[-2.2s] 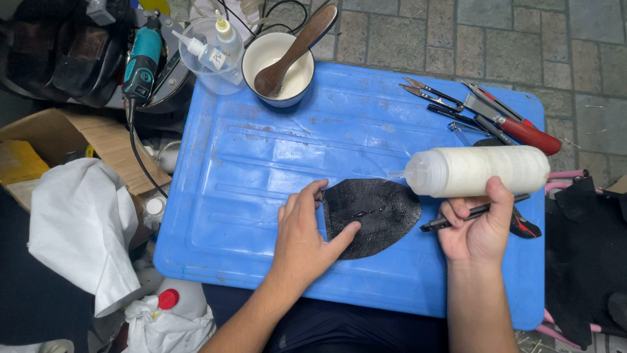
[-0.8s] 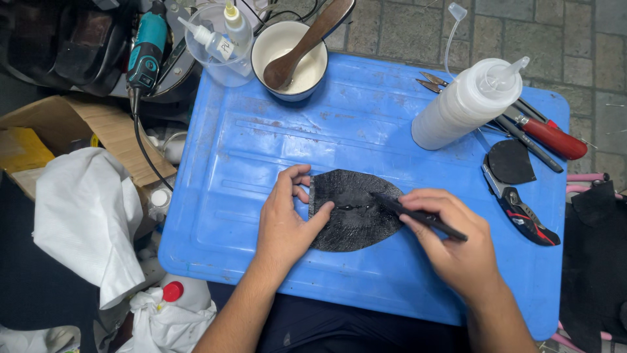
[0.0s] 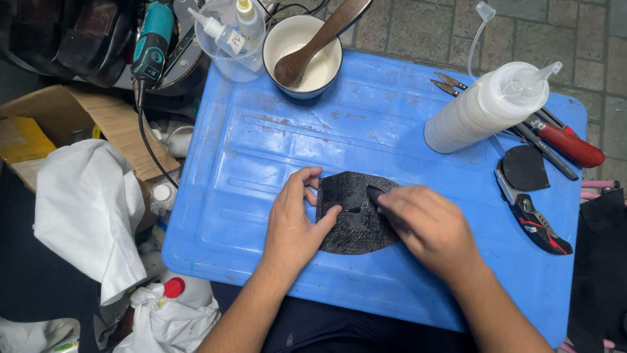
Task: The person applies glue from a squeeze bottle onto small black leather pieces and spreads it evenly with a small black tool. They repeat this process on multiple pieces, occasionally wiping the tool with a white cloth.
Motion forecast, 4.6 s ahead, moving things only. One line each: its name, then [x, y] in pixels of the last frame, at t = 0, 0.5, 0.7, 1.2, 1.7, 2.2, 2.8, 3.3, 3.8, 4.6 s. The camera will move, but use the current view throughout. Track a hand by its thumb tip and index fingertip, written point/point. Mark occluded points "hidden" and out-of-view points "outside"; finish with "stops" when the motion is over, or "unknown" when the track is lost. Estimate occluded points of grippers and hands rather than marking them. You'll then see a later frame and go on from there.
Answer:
small black glue spreading tool: [386, 207] [390, 220] [382, 235] [379, 238] [372, 238] [373, 231] [369, 220] [393, 190] [369, 219] [382, 274]
left hand: [337, 211]/[315, 169] [337, 211]/[317, 169] [335, 210]/[317, 171] [329, 203]/[316, 173] [328, 202]/[317, 175] [327, 200]/[317, 176] [326, 199]/[316, 175] [326, 200]/[314, 175] [326, 202]/[316, 177] [322, 202]/[312, 177]
right hand: [390, 217]/[386, 200] [394, 228]/[388, 210] [373, 245]/[371, 230] [368, 243]/[367, 228] [362, 243]/[362, 226] [365, 238]/[365, 225] [358, 224]/[365, 219] [384, 197]/[387, 189] [376, 225]/[366, 207] [377, 272]/[376, 255]

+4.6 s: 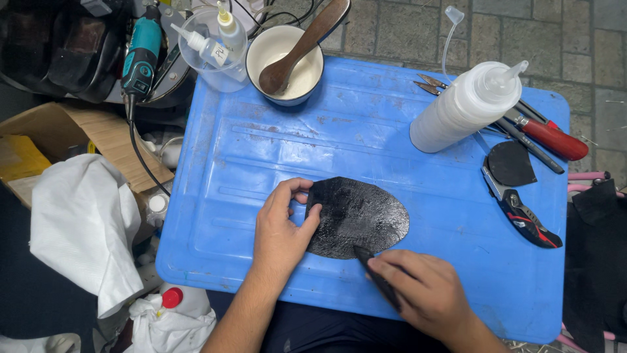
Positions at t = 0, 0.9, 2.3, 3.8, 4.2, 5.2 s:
black leather half-sole piece: [356, 218] [365, 223] [371, 224] [367, 226] [370, 230] [371, 231]
small black glue spreading tool: [378, 278] [485, 244] [458, 242] [388, 248] [374, 259] [399, 300]
left hand: [317, 208]/[307, 183] [292, 189]/[323, 183] [322, 206]/[334, 196] [337, 221]/[333, 190] [336, 222]/[332, 190] [336, 222]/[327, 190]
right hand: [373, 277]/[372, 259] [490, 229]/[475, 229] [447, 242]/[450, 226] [389, 253]/[378, 233] [387, 267]/[370, 249] [404, 305]/[392, 282]

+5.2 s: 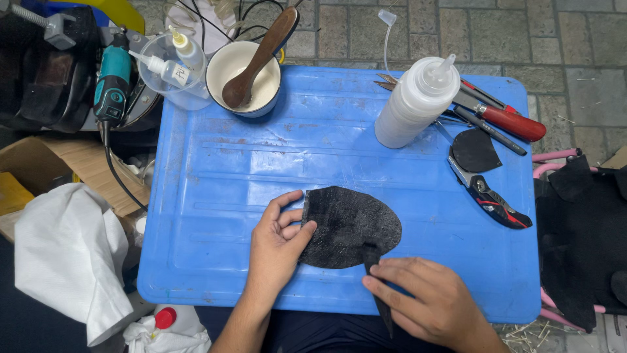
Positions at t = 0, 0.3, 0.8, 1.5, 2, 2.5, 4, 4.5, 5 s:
black leather half-sole piece: [349, 227] [350, 229] [441, 268] [563, 306] [550, 295] [616, 258] hidden hidden hidden
small black glue spreading tool: [379, 292] [455, 262] [523, 323] outside [594, 352] [615, 301] [290, 211] [305, 213] [266, 221]
white wiping cloth: [74, 257] [74, 257] hidden hidden hidden hidden outside [3, 307] [129, 295]
left hand: [312, 224]/[300, 193] [314, 226]/[303, 194] [400, 259]/[392, 217] [474, 276]/[477, 258] [431, 250]/[433, 269] [342, 250]/[344, 253] [93, 322]/[58, 303] [96, 307]/[86, 290] [207, 272]/[214, 265]
right hand: [387, 296]/[369, 276] [446, 259]/[449, 242] [536, 300]/[496, 274] outside/[605, 334] outside/[583, 315] outside [308, 200]/[291, 197] [318, 214]/[319, 206] [265, 249]/[267, 267]

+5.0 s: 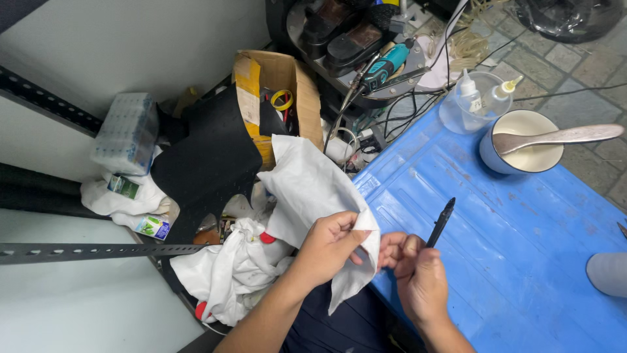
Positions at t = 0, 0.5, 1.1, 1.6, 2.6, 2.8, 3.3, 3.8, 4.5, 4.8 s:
small black glue spreading tool: [438, 228] [426, 220] [500, 225] [571, 276] [499, 260] [483, 259] [496, 254] [495, 253] [518, 311] outside
white wiping cloth: [318, 206] [317, 219] [316, 182] [376, 237] [425, 250] [440, 264] [449, 268] [434, 250] [466, 294] [515, 342]
white cloth sheet: hidden hidden [180, 130] [230, 157] [256, 163] stops
left hand: [368, 231]/[372, 230] [286, 203]/[289, 208] [208, 158]/[195, 151] [253, 186]/[244, 165] [436, 211]/[438, 209] [468, 234]/[478, 219] [476, 223]/[495, 217] [436, 181]/[447, 184] [476, 271]/[486, 259] [526, 329]/[543, 334]
right hand: [427, 247]/[405, 263] [367, 230]/[400, 242] [442, 205]/[455, 231] [494, 259]/[516, 285] [511, 268]/[492, 271] [483, 260]/[484, 275] [489, 259]/[488, 244] [495, 260]/[485, 250] [512, 308]/[504, 300] outside

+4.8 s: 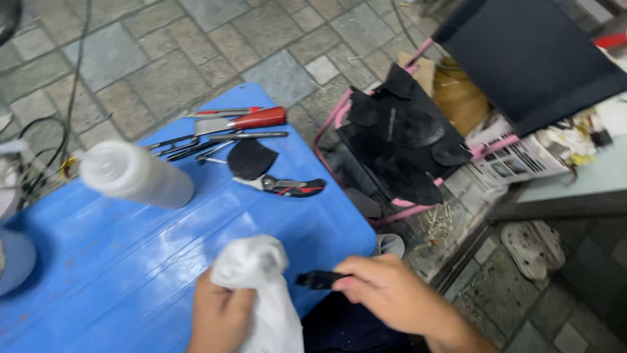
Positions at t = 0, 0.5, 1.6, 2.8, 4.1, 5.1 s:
small black glue spreading tool: [329, 280] [409, 259] hidden [353, 203] [166, 280] [157, 266]
white wiping cloth: [260, 292] [351, 284] [351, 273] [219, 307] outside outside
left hand: [251, 276]/[258, 260] [349, 268]/[357, 253] [349, 269]/[352, 250] [172, 273]/[186, 254] [108, 293]/[113, 277] [115, 305]/[71, 307]
right hand: [344, 286]/[343, 286] [417, 256]/[416, 256] [387, 249]/[386, 249] [398, 196]/[387, 191] [168, 282]/[169, 287] [169, 260]/[161, 274]

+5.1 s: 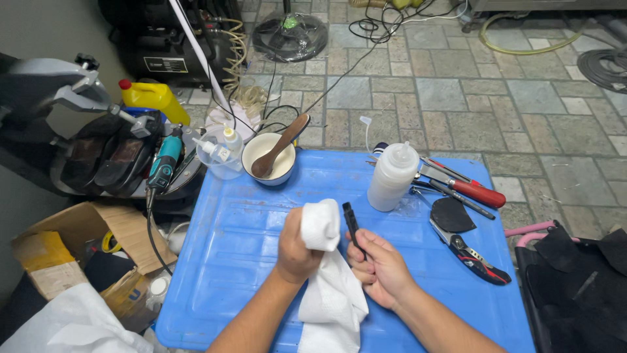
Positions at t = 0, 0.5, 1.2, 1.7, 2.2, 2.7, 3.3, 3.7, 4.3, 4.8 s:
small black glue spreading tool: [354, 230] [355, 226] [384, 211] [379, 214] [390, 210] [392, 212] [391, 214] [392, 214] [396, 224] [565, 286]
white wiping cloth: [329, 278] [324, 272] [318, 279] [315, 283] outside outside hidden hidden hidden hidden
left hand: [331, 233]/[324, 217] [320, 211]/[321, 201] [334, 222]/[335, 206] [337, 228]/[336, 214] outside outside [361, 242]/[365, 223] [364, 244]/[367, 231] [350, 241]/[357, 237] [320, 250]/[325, 243]
right hand: [363, 232]/[352, 237] [358, 239]/[352, 233] [373, 238]/[374, 216] [373, 243]/[372, 228] [377, 239]/[379, 224] [384, 243]/[385, 231] [383, 241]/[381, 229] [381, 243]/[381, 230] [375, 246]/[380, 240] [545, 292]/[537, 284]

